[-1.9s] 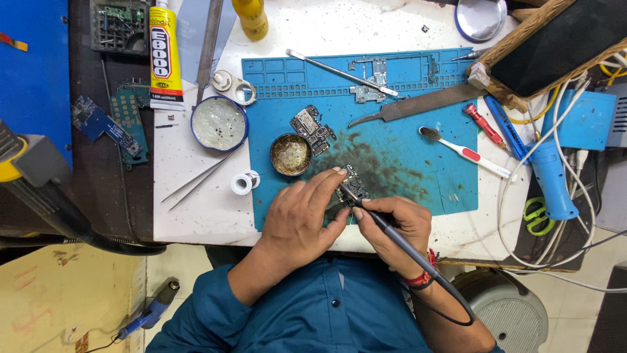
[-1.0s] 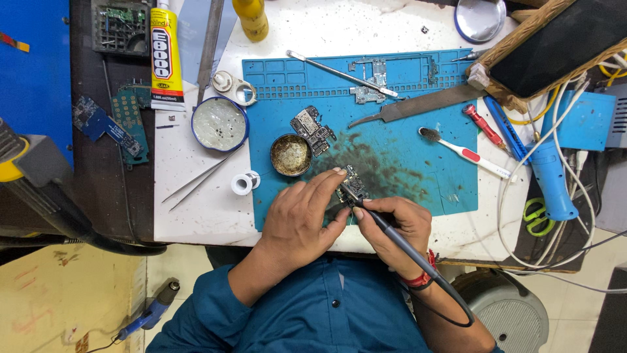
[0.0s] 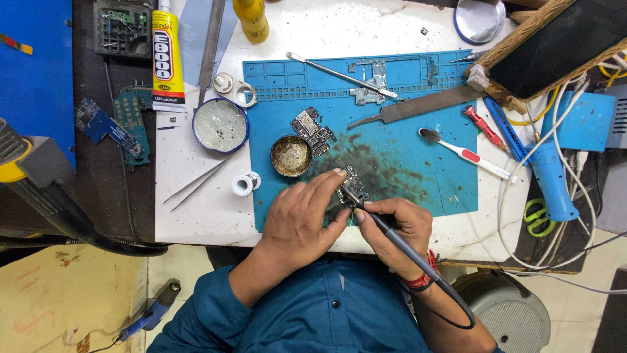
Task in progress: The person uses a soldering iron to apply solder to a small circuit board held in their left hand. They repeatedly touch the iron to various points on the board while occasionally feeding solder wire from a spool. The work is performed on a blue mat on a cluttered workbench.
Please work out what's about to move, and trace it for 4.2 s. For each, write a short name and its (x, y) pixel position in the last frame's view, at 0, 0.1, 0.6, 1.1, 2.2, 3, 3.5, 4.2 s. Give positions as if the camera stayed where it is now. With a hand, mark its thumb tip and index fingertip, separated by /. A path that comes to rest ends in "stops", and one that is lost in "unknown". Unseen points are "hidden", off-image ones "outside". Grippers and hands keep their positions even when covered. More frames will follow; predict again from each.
black and grey soldering iron: (403, 246) (404, 245) (402, 246) (402, 245) (402, 243) (419, 248) (454, 260) (410, 265)
small dark circuit board: (351, 187) (351, 187) (351, 187) (350, 187) (351, 185) (354, 191) (361, 198) (342, 194)
left hand: (346, 213)/(342, 171) (346, 214)/(341, 171) (346, 214)/(341, 171) (346, 213)/(341, 170) (345, 212)/(341, 169) (349, 216)/(339, 174) (348, 211)/(357, 177) (346, 214)/(339, 174)
right hand: (362, 211)/(368, 206) (362, 211)/(369, 206) (362, 211)/(368, 205) (361, 211)/(367, 205) (360, 210)/(366, 204) (383, 208)/(391, 202) (414, 213)/(421, 212) (378, 226)/(383, 219)

